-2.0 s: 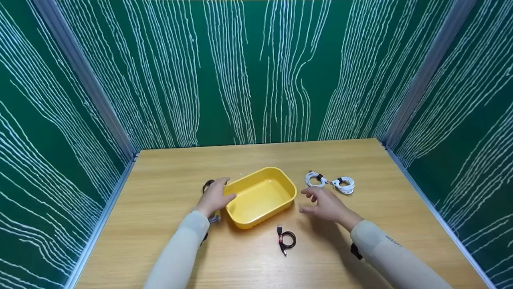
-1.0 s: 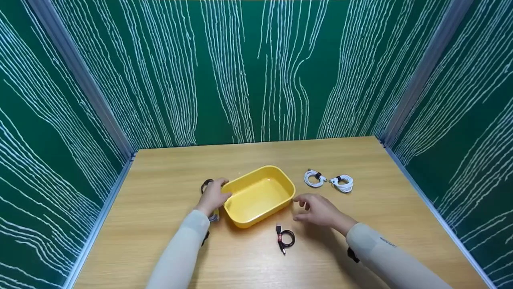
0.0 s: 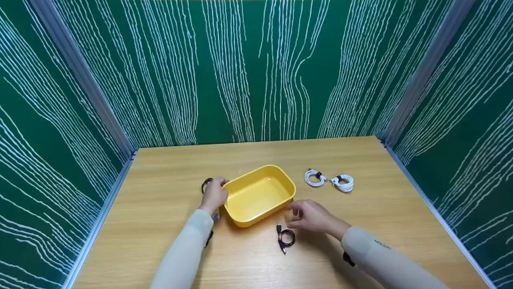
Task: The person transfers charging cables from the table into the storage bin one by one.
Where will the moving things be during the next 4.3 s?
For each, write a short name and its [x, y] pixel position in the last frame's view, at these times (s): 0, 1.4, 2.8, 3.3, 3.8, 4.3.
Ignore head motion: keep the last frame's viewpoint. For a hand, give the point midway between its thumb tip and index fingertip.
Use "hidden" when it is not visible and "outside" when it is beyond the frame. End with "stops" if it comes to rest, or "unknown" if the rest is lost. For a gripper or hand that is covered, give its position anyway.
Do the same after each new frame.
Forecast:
right hand: [297, 216] [294, 230] [296, 232] [295, 232] stops

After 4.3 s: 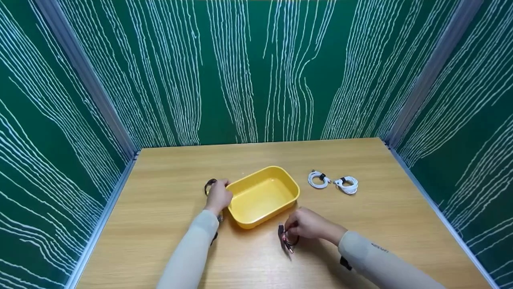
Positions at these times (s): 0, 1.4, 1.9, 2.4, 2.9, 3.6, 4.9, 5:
coiled black cable with red tie: [289, 238] [288, 229] [289, 222] [287, 217] [284, 213] [278, 210] [270, 207] [269, 207]
right hand: [298, 230] [298, 223] [297, 216] [295, 211] [293, 206] [287, 203] [279, 200] [279, 199]

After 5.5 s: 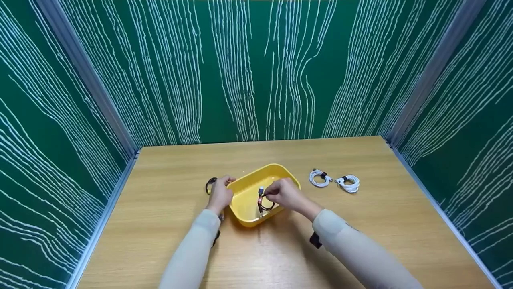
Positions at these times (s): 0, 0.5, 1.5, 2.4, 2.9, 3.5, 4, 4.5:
coiled black cable with red tie: [266, 202] [263, 201] [257, 201] [253, 204] [252, 205] [252, 209] stops
right hand: [275, 195] [273, 194] [268, 194] [264, 198] [262, 199] [262, 203] [261, 206] [262, 208]

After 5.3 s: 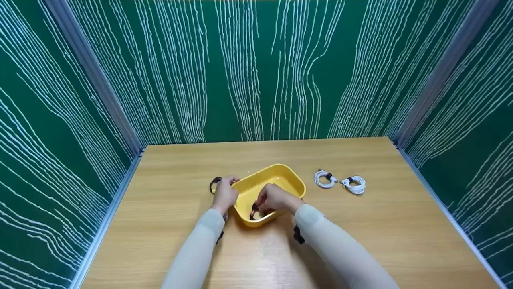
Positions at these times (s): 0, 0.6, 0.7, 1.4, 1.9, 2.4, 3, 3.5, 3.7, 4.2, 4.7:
right hand: [269, 207] [272, 198] [272, 198] [274, 194] [277, 191] [280, 189] [284, 186] [288, 184] [289, 183] [294, 182] [297, 179]

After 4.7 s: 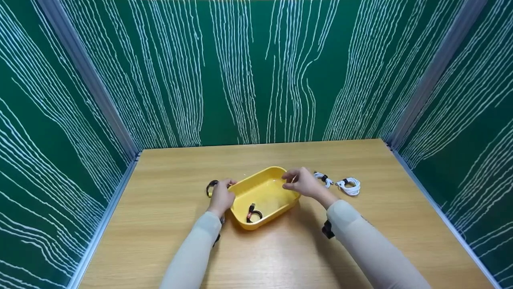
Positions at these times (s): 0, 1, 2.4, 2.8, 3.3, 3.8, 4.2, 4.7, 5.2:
right hand: [293, 181] [300, 178] [314, 174] [318, 174] [324, 177] [329, 181] stops

